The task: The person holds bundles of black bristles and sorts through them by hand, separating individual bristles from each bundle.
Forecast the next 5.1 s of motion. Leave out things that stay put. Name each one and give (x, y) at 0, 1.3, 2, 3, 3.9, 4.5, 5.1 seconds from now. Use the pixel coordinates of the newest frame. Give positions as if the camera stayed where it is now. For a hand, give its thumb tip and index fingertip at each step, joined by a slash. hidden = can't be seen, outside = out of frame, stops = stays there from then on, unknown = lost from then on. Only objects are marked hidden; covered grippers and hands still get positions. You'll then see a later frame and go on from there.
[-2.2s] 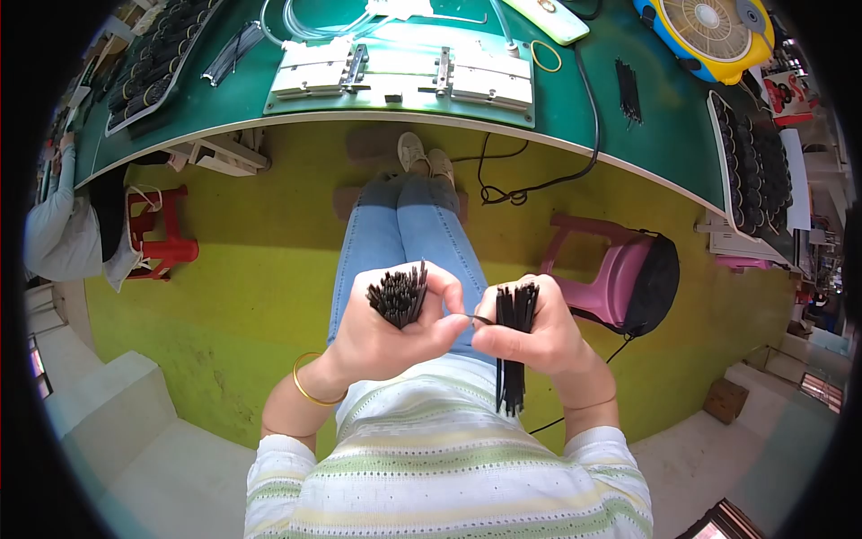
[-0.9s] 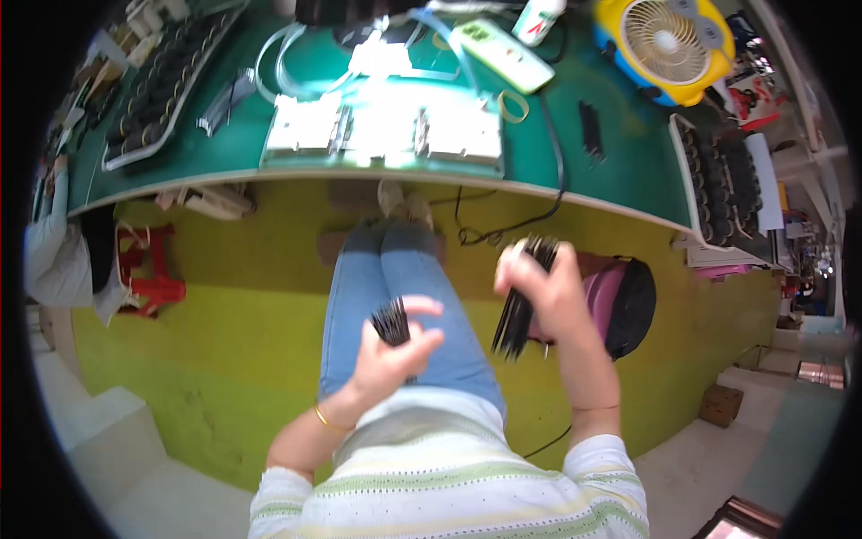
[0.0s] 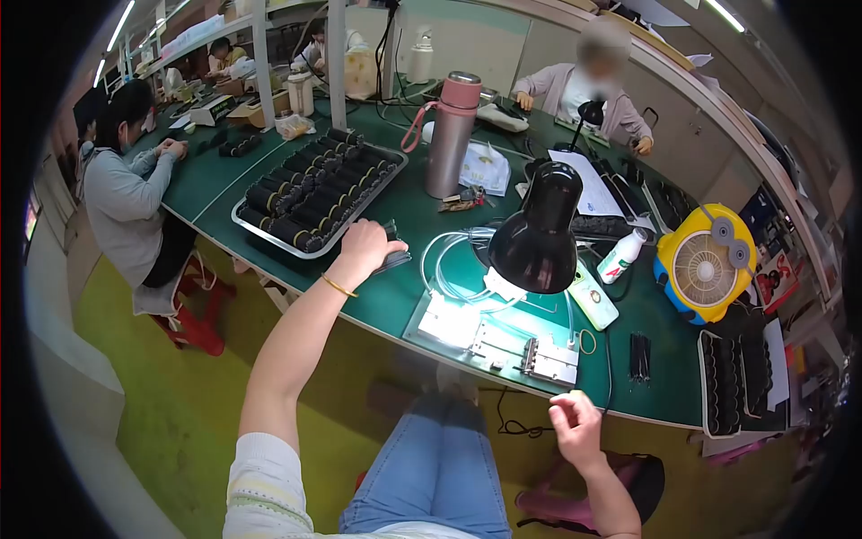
thick bundle of black bristles: hidden (369, 342) (352, 308) (460, 503) (457, 445) (471, 399) (468, 391)
left hand: (399, 247)/(372, 235) (346, 301)/(393, 334) (377, 315)/(384, 305) (479, 513)/(479, 503) (479, 455)/(480, 446) (494, 403)/(492, 393) (490, 399)/(491, 392)
right hand: (559, 403)/(559, 399) (385, 332)/(352, 299) (356, 322)/(321, 290) (456, 476)/(442, 475) (467, 437)/(468, 438) (497, 375)/(488, 378) (500, 369)/(488, 372)

